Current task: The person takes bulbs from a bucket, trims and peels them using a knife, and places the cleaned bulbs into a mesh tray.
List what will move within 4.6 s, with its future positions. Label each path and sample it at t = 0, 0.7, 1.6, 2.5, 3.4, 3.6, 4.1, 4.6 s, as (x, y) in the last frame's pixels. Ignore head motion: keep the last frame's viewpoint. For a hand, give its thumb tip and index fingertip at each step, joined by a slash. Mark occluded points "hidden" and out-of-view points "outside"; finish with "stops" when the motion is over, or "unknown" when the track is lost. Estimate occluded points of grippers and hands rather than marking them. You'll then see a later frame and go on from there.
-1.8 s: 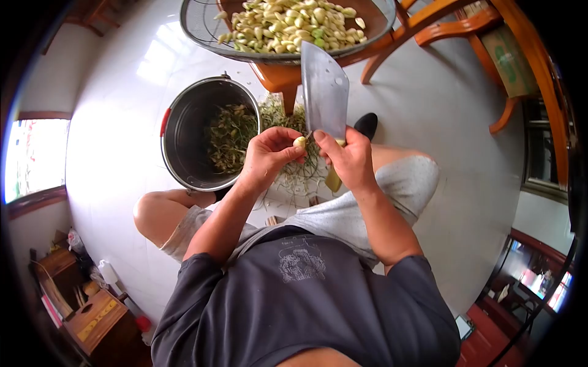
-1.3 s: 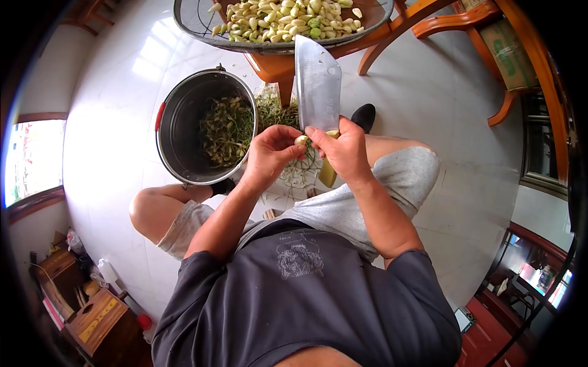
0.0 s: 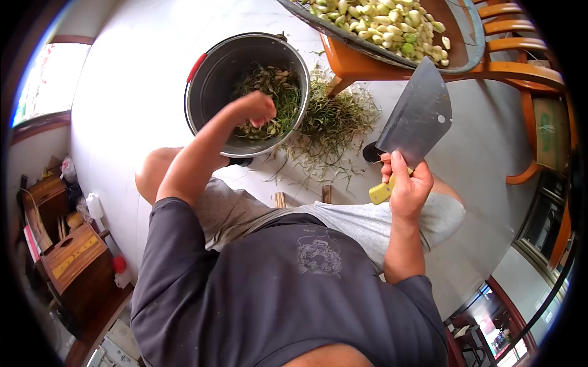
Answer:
cleaver with yellow handle: (413, 127) (390, 122) (326, 146) (349, 131) (351, 119) (363, 122) (357, 116) (311, 144)
small pale bulb: hidden hidden (306, 146) (303, 122) (311, 124) (336, 157) (335, 159) hidden
left hand: (275, 115)/(273, 118) (267, 111)/(266, 111) (315, 142)/(318, 139) (302, 122)/(302, 117) (311, 132)/(300, 137) (335, 166)/(325, 168) (338, 163)/(337, 155) (306, 136)/(308, 123)
right hand: (398, 153)/(393, 154) (378, 155)/(373, 156) (355, 172)/(353, 157) (362, 161)/(364, 153) (354, 157)/(353, 151) (352, 156)/(353, 152) (354, 154)/(357, 143) (343, 168)/(338, 146)

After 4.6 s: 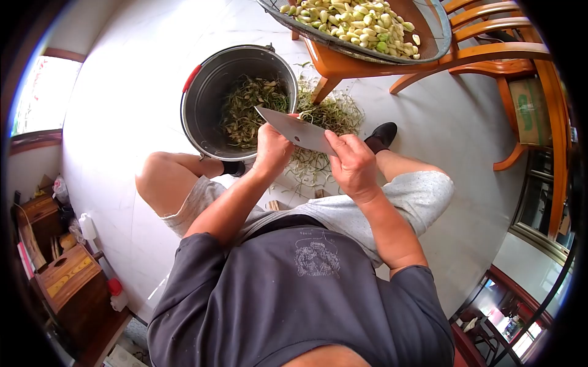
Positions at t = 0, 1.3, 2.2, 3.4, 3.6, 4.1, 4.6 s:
cleaver with yellow handle: (303, 134) (338, 120) (337, 121) (326, 118) (315, 123) (312, 133) (343, 119)
small pale bulb: hidden hidden hidden (267, 96) (286, 112) (288, 106) (291, 101)
left hand: (298, 129)/(299, 118) (309, 102)/(311, 99) (264, 133)/(272, 131) (273, 103)/(270, 99) (292, 116)/(291, 114) (302, 128)/(309, 129) (293, 101)/(300, 102)
right hand: (334, 154)/(328, 132) (354, 145)/(353, 141) (351, 146)/(350, 137) (346, 145)/(342, 133) (342, 149)/(337, 137) (343, 154)/(338, 137) (358, 144)/(356, 137)

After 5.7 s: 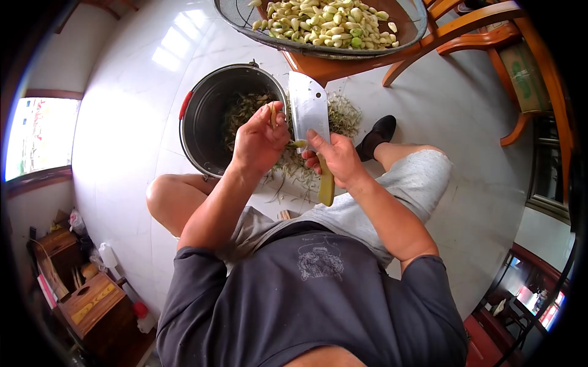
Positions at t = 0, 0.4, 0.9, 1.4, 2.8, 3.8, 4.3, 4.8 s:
cleaver with yellow handle: (311, 121) (325, 108) (312, 112) (315, 127) (319, 117) (301, 129) (300, 132) (338, 111)
small pale bulb: (273, 114) (229, 117) (294, 156) (286, 127) (279, 119) (282, 126) (278, 128) (306, 84)
left hand: (264, 107)/(279, 104) (236, 119)/(239, 112) (302, 155)/(302, 143) (287, 130)/(290, 129) (279, 122)/(280, 117) (281, 121)/(275, 121) (284, 126)/(276, 125) (299, 80)/(297, 81)
right hand: (310, 136)/(307, 145) (313, 141)/(315, 138) (307, 147)/(312, 144) (329, 140)/(329, 128) (337, 142)/(337, 137) (327, 151)/(326, 142) (329, 153)/(327, 142) (352, 134)/(355, 139)

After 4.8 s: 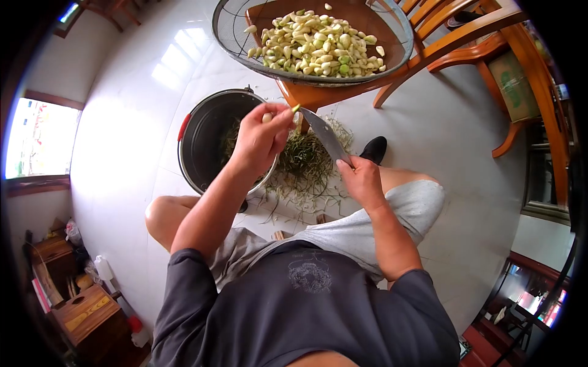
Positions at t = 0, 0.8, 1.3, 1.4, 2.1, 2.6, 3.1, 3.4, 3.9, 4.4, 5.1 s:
cleaver with yellow handle: (327, 138) (335, 134) (327, 138) (324, 138) (341, 128) (316, 140) (331, 145) (324, 152) (315, 155) (311, 155) (291, 157)
small pale bulb: (296, 115) (283, 94) (300, 117) (301, 119) (292, 114) (295, 104) (298, 92) hidden hidden hidden hidden
left hand: (289, 111)/(288, 111) (281, 93)/(283, 88) (298, 122)/(295, 118) (301, 124)/(298, 120) (285, 114)/(286, 114) (302, 130)/(301, 131) (286, 84)/(292, 93) (282, 27)/(283, 34) (245, 152)/(247, 150) (240, 142)/(241, 139) (277, 156)/(274, 153)
right hand: (340, 160)/(344, 165) (345, 161)/(345, 160) (341, 163)/(342, 156) (341, 163)/(342, 156) (351, 158)/(351, 152) (341, 164)/(341, 153) (343, 166)/(349, 172) (339, 173)/(345, 178) (330, 173)/(338, 179) (327, 172)/(336, 177) (318, 175)/(316, 165)

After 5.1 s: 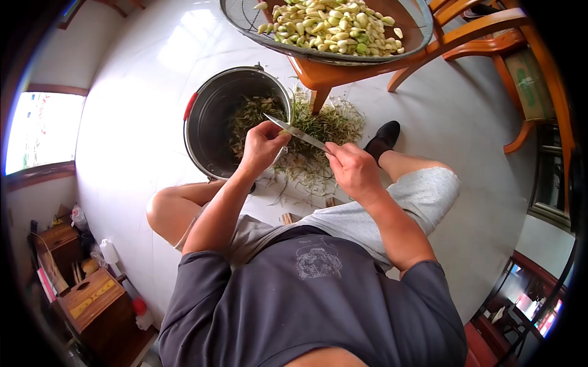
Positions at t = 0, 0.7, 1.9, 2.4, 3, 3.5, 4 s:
cleaver with yellow handle: (304, 137) (335, 129) (327, 131) (320, 134) (334, 141) stops
small pale bulb: (284, 134) (299, 120) (306, 127) (308, 128) (305, 126) hidden hidden
left hand: (288, 135)/(285, 133) (297, 122)/(302, 123) (299, 128)/(302, 124) (303, 129)/(303, 127) (299, 128)/(299, 124) outside (244, 106)/(245, 105)
right hand: (331, 158)/(330, 146) (352, 152)/(357, 157) (343, 156)/(342, 150) (341, 157)/(341, 151) (350, 161)/(354, 166) stops

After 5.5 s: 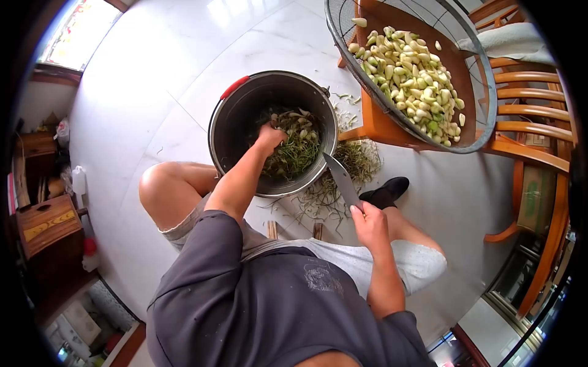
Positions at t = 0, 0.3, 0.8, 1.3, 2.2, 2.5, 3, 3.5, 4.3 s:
cleaver with yellow handle: (344, 183) (346, 184) (352, 189) (346, 180) (356, 188) (352, 191) (351, 192) (352, 192) (375, 186)
bunch of bulbs with green stalks: (290, 128) (282, 110) (286, 132) hidden hidden hidden hidden hidden hidden
small pale bulb: hidden hidden hidden hidden (327, 165) (336, 179) (343, 176) (345, 178) (347, 181)
left hand: (285, 136)/(281, 127) (274, 123)/(275, 111) (257, 179)/(261, 173) (289, 126)/(281, 121) (330, 166)/(328, 168) (347, 180)/(342, 178) (345, 178)/(345, 176) stops
right hand: (354, 207)/(357, 206) (357, 211)/(363, 216) (361, 214)/(368, 220) (357, 206)/(362, 211) (366, 218)/(370, 209) (365, 222)/(369, 211) (365, 220)/(369, 210) (367, 221)/(372, 208) (379, 213)/(380, 219)

